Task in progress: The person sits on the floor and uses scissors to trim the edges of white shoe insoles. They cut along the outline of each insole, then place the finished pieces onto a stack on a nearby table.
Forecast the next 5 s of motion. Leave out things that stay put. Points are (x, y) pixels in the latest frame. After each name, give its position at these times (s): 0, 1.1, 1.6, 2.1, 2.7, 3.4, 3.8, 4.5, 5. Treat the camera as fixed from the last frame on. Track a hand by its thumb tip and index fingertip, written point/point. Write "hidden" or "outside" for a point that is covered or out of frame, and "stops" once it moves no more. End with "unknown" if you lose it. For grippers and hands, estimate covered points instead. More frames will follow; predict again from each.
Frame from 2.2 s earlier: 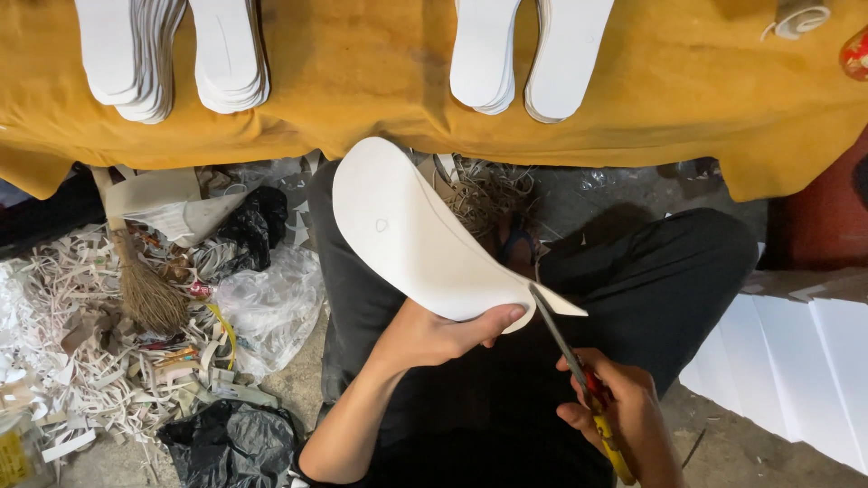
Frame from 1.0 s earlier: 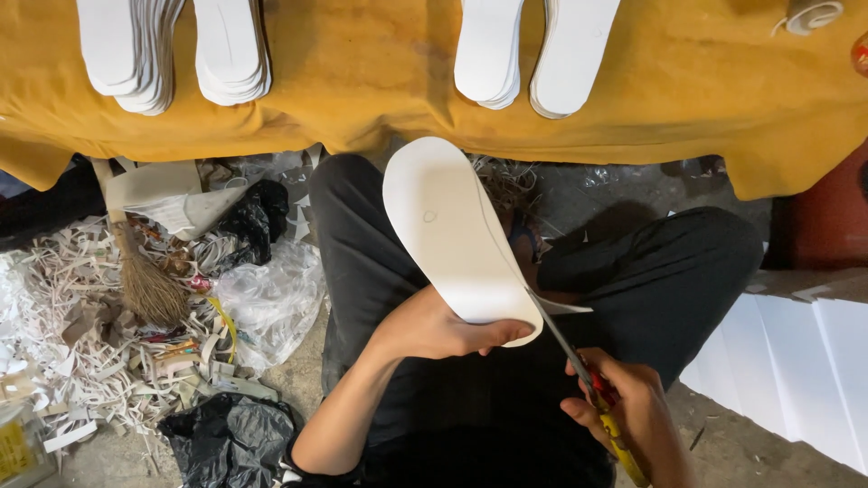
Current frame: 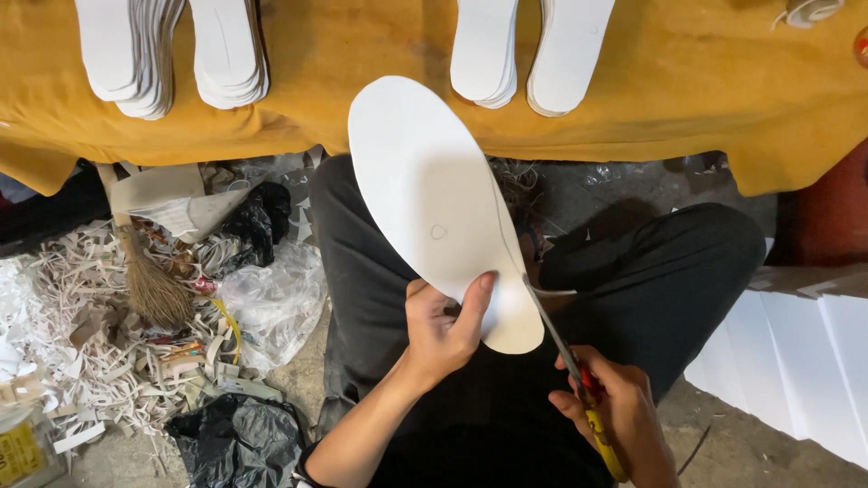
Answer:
red and yellow handled scissors: (575, 371) (565, 364) (561, 364) (554, 366) (549, 373) (547, 398) (547, 386) (541, 440) (541, 436)
white insole with circle mark: (442, 220) (453, 233) (461, 236) (452, 240) (447, 252) (447, 258) (453, 264) (453, 273) (446, 267)
left hand: (488, 278)/(461, 322) (494, 289)/(466, 332) (497, 296)/(471, 336) (476, 280)/(461, 323) (475, 283)/(465, 325) (477, 292)/(457, 343) (481, 293)/(457, 347) (481, 306)/(461, 357) (464, 293)/(457, 343)
right hand: (544, 393)/(561, 373) (540, 395)/(552, 362) (536, 392)/(550, 363) (530, 402)/(540, 356) (521, 400)/(532, 360) (508, 387)/(521, 355) (502, 398)/(521, 349) (504, 414)/(507, 353) (506, 407)/(509, 350)

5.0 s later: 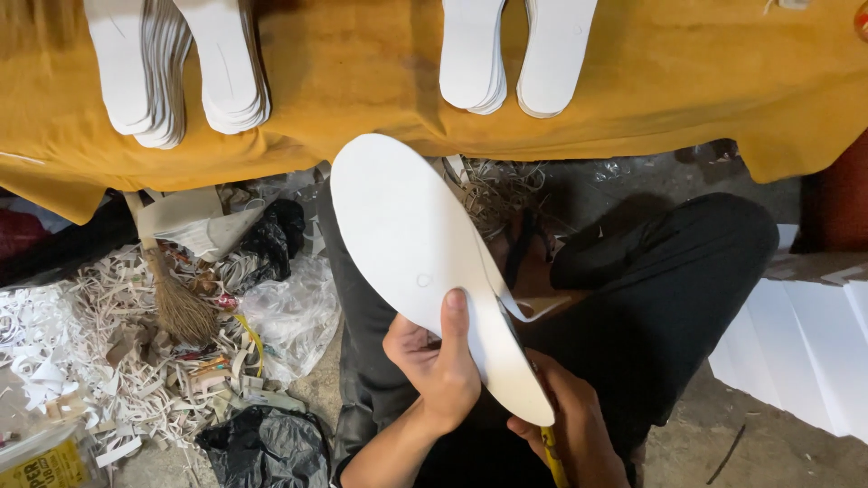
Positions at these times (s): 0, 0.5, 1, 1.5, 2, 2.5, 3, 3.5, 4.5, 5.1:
red and yellow handled scissors: (548, 436) (549, 431) (549, 435) (548, 438) (530, 376) (543, 390) (552, 465) (558, 384) (554, 360) (558, 357)
white insole with circle mark: (434, 271) (437, 275) (438, 278) (446, 285) (442, 290) (451, 295) (466, 300) (478, 308) (482, 314) (491, 315)
left hand: (452, 296)/(449, 345) (464, 303)/(449, 357) (469, 304)/(457, 357) (473, 313)/(462, 363) (465, 322)/(453, 367) (480, 322)/(463, 372) (479, 326)/(467, 357) (494, 299)/(493, 321) (499, 305)/(482, 347) (506, 308)/(490, 348)
right hand: (511, 409)/(512, 352) (517, 413)/(516, 368) (509, 421)/(514, 364) (512, 418)/(516, 363) (521, 390)/(512, 372) (509, 395)/(511, 375) (521, 387)/(512, 382) (531, 384)/(527, 364) (544, 368)/(539, 360) (549, 368)/(543, 376)

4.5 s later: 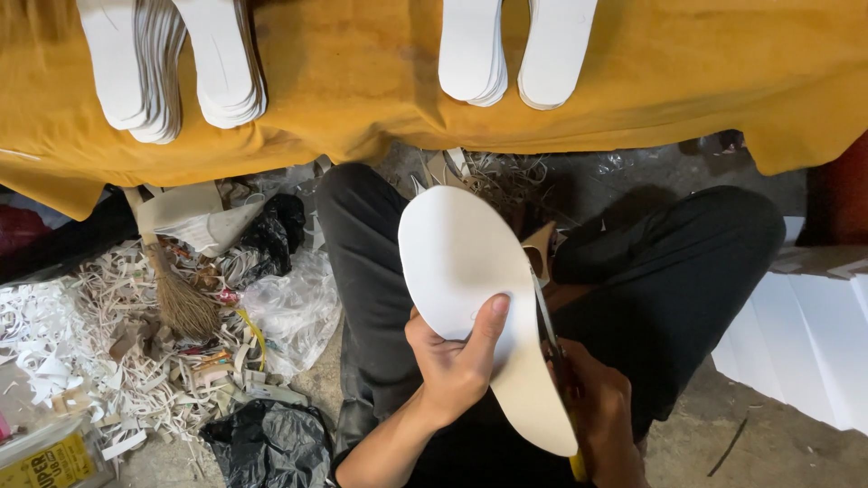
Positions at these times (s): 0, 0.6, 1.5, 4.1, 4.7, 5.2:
red and yellow handled scissors: (556, 355) (560, 351) (556, 356) (518, 262) (512, 273) (498, 284)
white insole with circle mark: (483, 309) (493, 311) (482, 289) outside outside outside
left hand: (501, 301)/(484, 343) (508, 304)/(492, 344) (499, 286)/(478, 328) (502, 11)/outside (486, 10)/outside (487, 26)/outside
right hand: (546, 363)/(541, 354) (551, 363)/(545, 371) (539, 383)/(537, 351) (506, 268)/(506, 262) (496, 269)/(494, 286) (483, 284)/(479, 302)

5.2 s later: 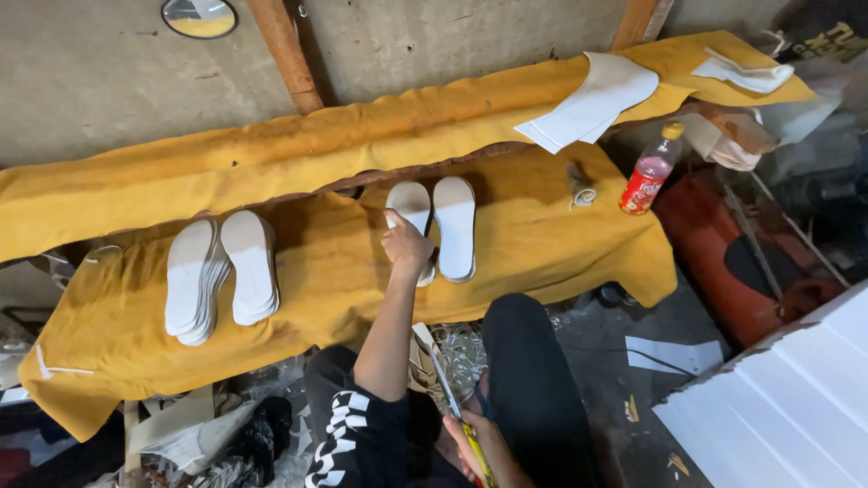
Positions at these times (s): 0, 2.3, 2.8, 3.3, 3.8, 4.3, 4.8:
red and yellow handled scissors: (457, 412) hidden hidden hidden (619, 350) (592, 334) (587, 343)
bunch of trimmed scraps: (437, 363) hidden hidden (433, 372) (320, 405) stops
left hand: (419, 242)/(384, 209) (489, 386)/(489, 380) (467, 410)/(467, 405) (474, 406)/(471, 398) (465, 416)/(458, 398) (466, 434)/(459, 429) (469, 407)/(466, 397)

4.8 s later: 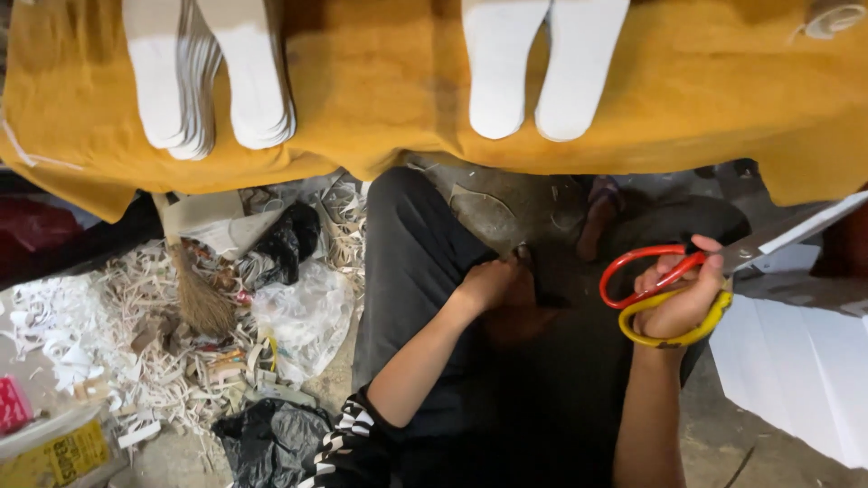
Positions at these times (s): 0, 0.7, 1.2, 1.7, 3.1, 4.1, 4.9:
red and yellow handled scissors: (712, 268) (693, 258) (656, 255) (619, 290) (620, 266) (614, 279) (566, 401)
white insole with circle mark: (499, 54) (499, 54) (499, 54) (501, 22) (494, 47) stops
white sheet with traced insole outline: (619, 79) (619, 79) (619, 79) (619, 79) outside (591, 208) (504, 352)
left hand: (514, 275)/(512, 261) (529, 284)/(515, 263) (533, 309)/(530, 290) (519, 52)/(475, 5) outside (538, 296)/(547, 276) (502, 338)/(507, 343)
right hand: (718, 262)/(693, 241) (692, 249)/(673, 232) (646, 245)/(635, 232) (601, 283)/(593, 272) (603, 259)/(591, 255) (602, 275)/(589, 260) (545, 419)/(539, 401)

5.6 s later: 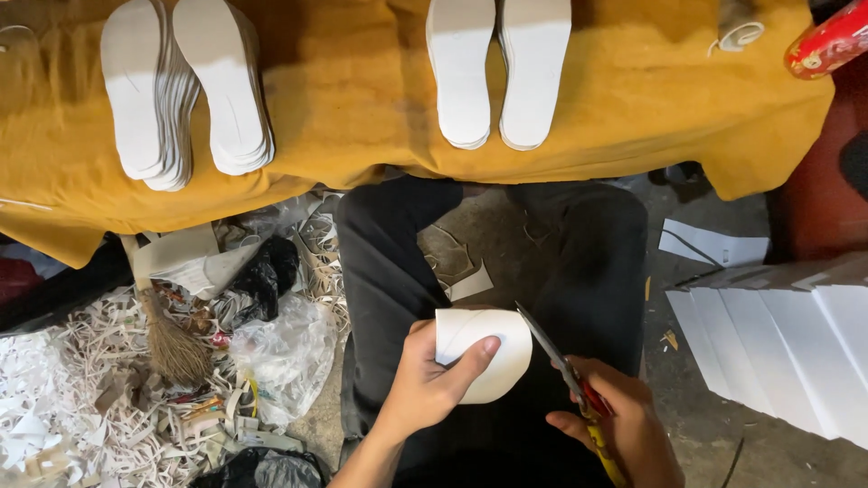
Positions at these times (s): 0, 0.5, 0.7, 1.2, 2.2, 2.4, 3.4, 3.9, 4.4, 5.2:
red and yellow handled scissors: (572, 377) (580, 382) (580, 382) (592, 379) (570, 332) (570, 343) (522, 380) (514, 379) (523, 377) (532, 375)
white sheet with traced insole outline: (486, 352) (484, 355) (485, 355) (481, 351) (476, 294) (455, 306) (403, 312) (398, 315) (391, 305) (394, 285)
left hand: (494, 340)/(499, 334) (494, 341)/(499, 339) (493, 342)/(498, 341) (490, 339)/(493, 336) (478, 356)/(440, 321) (485, 347)/(454, 340) (487, 324)/(485, 337) (477, 319)/(472, 328) (478, 312)/(478, 324) (494, 321)/(490, 329)
right hand: (549, 413)/(556, 371) (551, 412)/(571, 370) (549, 408)/(573, 372) (559, 390)/(569, 360) (532, 330)/(519, 360) (528, 341)/(516, 376) (502, 402)/(502, 370) (494, 401)/(501, 378) (503, 397)/(514, 376) (508, 397)/(520, 371)

